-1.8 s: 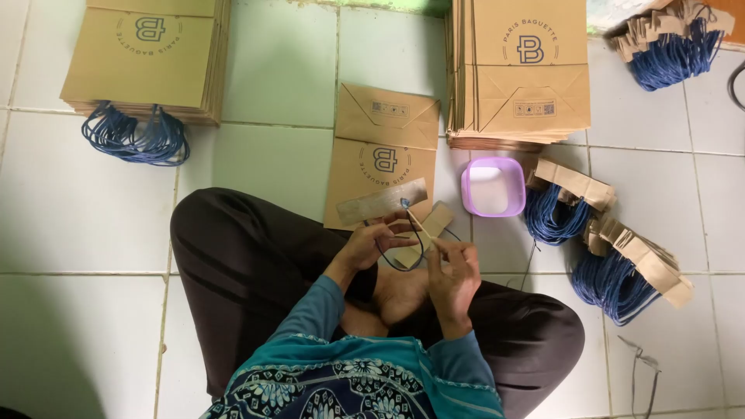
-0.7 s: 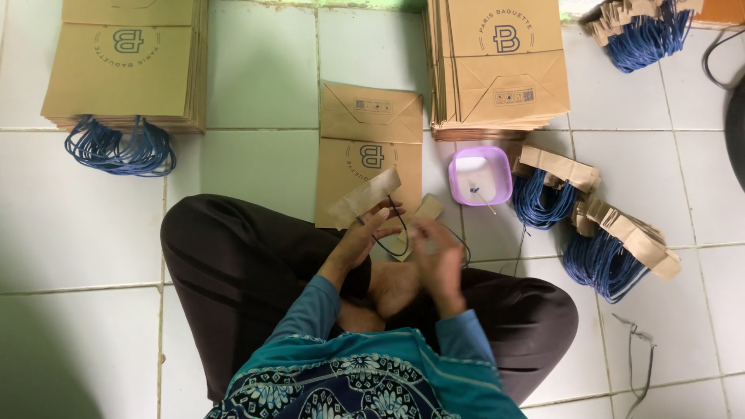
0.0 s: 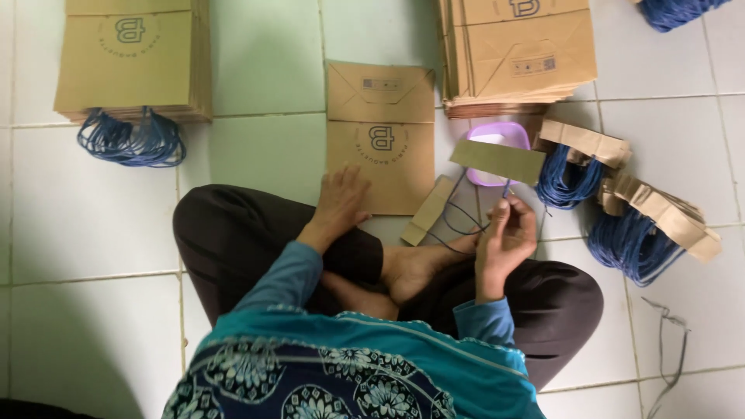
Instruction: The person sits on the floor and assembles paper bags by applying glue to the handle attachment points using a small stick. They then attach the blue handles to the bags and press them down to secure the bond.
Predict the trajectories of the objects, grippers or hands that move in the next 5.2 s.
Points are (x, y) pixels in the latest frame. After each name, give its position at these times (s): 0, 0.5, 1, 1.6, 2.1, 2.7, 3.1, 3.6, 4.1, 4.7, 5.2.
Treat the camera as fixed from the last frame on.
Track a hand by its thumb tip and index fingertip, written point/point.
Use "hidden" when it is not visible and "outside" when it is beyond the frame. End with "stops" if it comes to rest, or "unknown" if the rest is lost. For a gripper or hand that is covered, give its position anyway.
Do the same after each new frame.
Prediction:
brown paper bag with logo: (380, 137) (368, 110) (370, 118) (363, 106) stops
blue cord handle with paper strip: (496, 166) (446, 159) (393, 193) (367, 194) (372, 171) (377, 197) (379, 197) (379, 196) (379, 196) (380, 188) (380, 188)
left hand: (367, 216)/(368, 183) (370, 183)/(376, 176) (379, 182)/(382, 178) (363, 163)/(367, 162) (366, 164)/(369, 161) (375, 180)/(373, 179) stops
right hand: (506, 201)/(506, 200) (472, 194)/(473, 193) (424, 210)/(423, 210) (402, 213)/(403, 212) (419, 190)/(420, 190) (405, 192)/(407, 187) (404, 193)/(406, 188) (407, 191)/(408, 187) (407, 192)/(409, 187) (372, 206)/(373, 196) (371, 205)/(372, 196)

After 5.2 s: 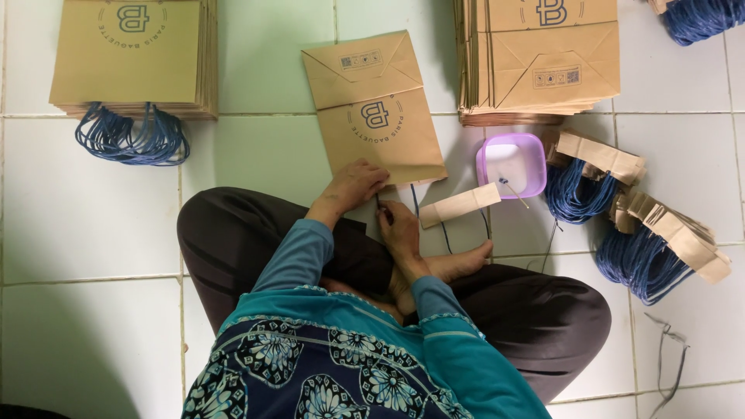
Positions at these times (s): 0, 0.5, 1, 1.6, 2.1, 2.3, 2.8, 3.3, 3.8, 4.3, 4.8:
blue cord handle with paper strip: (397, 206) (396, 207) (397, 207) hidden hidden hidden (386, 242) stops
left hand: (384, 185)/(378, 185) (384, 184)/(378, 185) (384, 185)/(382, 182) (370, 207)/(387, 187) (370, 214)/(378, 187) (367, 215)/(377, 190) (380, 180)/(375, 152) (381, 186)/(375, 156) (401, 186)/(406, 157) (400, 191)/(406, 164) (407, 191)/(413, 168)
right hand: (378, 211)/(379, 203) (379, 211)/(379, 203) (379, 210)/(378, 203) (384, 196)/(391, 177) (375, 197)/(384, 178) (373, 189)/(384, 165) (379, 198)/(384, 177) (379, 202)/(395, 177) (395, 183)/(408, 161) (391, 186)/(415, 167) (487, 229)/(495, 218)

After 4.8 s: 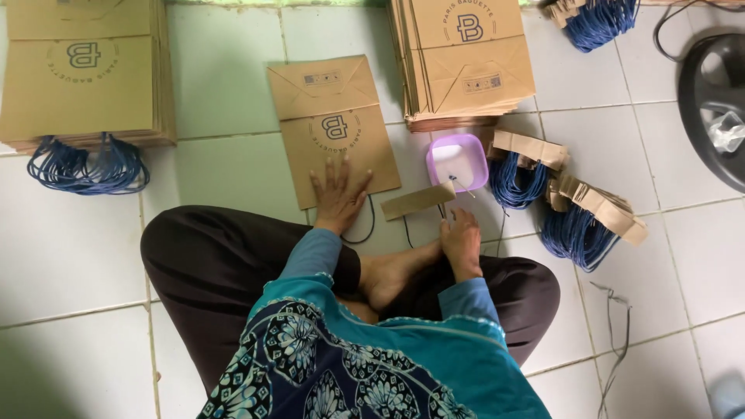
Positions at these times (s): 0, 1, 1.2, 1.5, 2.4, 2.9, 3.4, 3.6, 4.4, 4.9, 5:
blue cord handle with paper strip: (418, 205) (365, 191) (368, 192) stops
small wooden glue stick: (463, 187) (463, 187) (463, 184) (463, 189) (446, 185) (447, 182) (467, 171) (410, 195) (383, 206) (374, 210) (377, 209)
left hand: (367, 192)/(370, 171) (368, 203)/(384, 190) (378, 209)/(387, 190) (377, 209)/(386, 187) (377, 208)/(387, 192) (376, 209)/(387, 194) (381, 211)/(389, 192) (382, 213)/(392, 187) (381, 216)/(390, 189) (381, 219)/(392, 192) (381, 218)/(394, 194)
right hand: (445, 219)/(451, 210) (447, 191)/(454, 192) (464, 193)/(469, 189) (470, 199)/(472, 184) (450, 196)/(453, 193) (451, 192)/(453, 195) (473, 189)/(476, 189) (424, 211)/(427, 209) (394, 219)/(396, 216) (379, 223)/(380, 216) (386, 220)/(388, 214)

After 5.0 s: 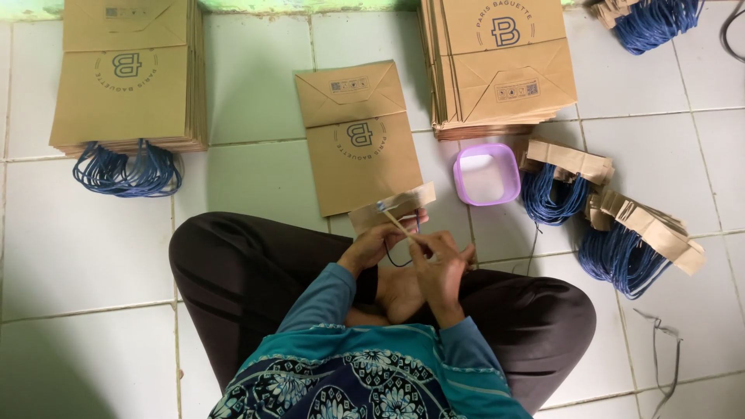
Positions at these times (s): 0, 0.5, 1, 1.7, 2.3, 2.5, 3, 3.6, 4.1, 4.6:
small wooden glue stick: (398, 226) (401, 229) (426, 219) (395, 231) (386, 228) (439, 214) (430, 216) (429, 216) (412, 226) (410, 231)
left hand: (403, 233)/(418, 207) (403, 232)/(418, 205) (400, 233)/(413, 203) (403, 231)/(412, 206) (401, 230)/(418, 215) (400, 232)/(414, 212) (399, 229)/(412, 199) (395, 227)/(408, 194) (394, 228)/(406, 197) (392, 226)/(408, 200)
right hand: (407, 238)/(410, 232) (409, 234)/(414, 235) (433, 239)/(434, 234) (403, 242)/(403, 238) (398, 244)/(398, 242) (447, 231)/(449, 227) (439, 232)/(441, 228) (439, 233)/(441, 230) (422, 242)/(423, 235) (415, 241)/(417, 238)

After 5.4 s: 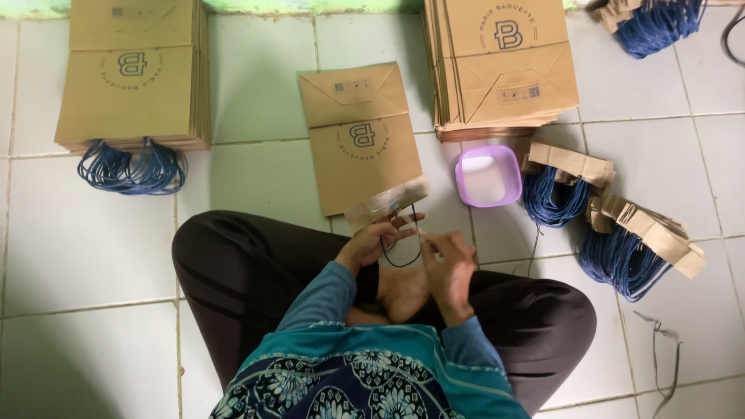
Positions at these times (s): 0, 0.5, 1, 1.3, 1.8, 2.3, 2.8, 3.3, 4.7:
small wooden glue stick: (416, 223) (395, 228) (401, 229) (401, 228) (416, 220) (424, 214) (450, 207) (483, 197) (394, 221)
left hand: (399, 234)/(407, 194) (402, 233)/(413, 205) (396, 235)/(412, 201) (398, 235)/(409, 199) (401, 234)/(411, 196) (404, 232)/(415, 200) (401, 222)/(411, 211) (398, 222)/(404, 197) (408, 217)/(409, 203)
right hand: (424, 240)/(425, 238) (411, 240)/(410, 236) (413, 243)/(412, 240) (411, 242)/(411, 240) (424, 237)/(424, 232) (433, 231)/(435, 227) (457, 224)/(460, 221) (489, 206)/(489, 202) (409, 233)/(413, 228)

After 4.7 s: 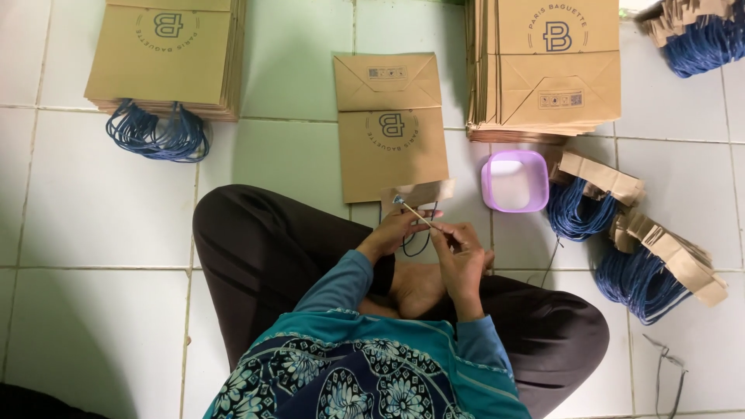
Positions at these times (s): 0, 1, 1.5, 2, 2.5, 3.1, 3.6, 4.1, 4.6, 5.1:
small wooden glue stick: (417, 215) (402, 212) (414, 207) (420, 211) (408, 217) (410, 217) (406, 205) (443, 205) (450, 201) (469, 196)
left hand: (428, 213)/(430, 199) (433, 215)/(437, 212) (432, 214)/(433, 212) (430, 212)/(434, 209) (434, 210)/(433, 207) (428, 212)/(429, 210) (429, 213)/(432, 217) (426, 209)/(431, 197) stops
right hand: (431, 229)/(435, 224) (416, 226)/(416, 218) (427, 223)/(427, 215) (436, 225)/(436, 219) (425, 229)/(423, 222) (426, 229)/(425, 222) (420, 219)/(420, 212) (458, 222)/(457, 216) (462, 221)/(463, 215) (477, 216)/(481, 210)

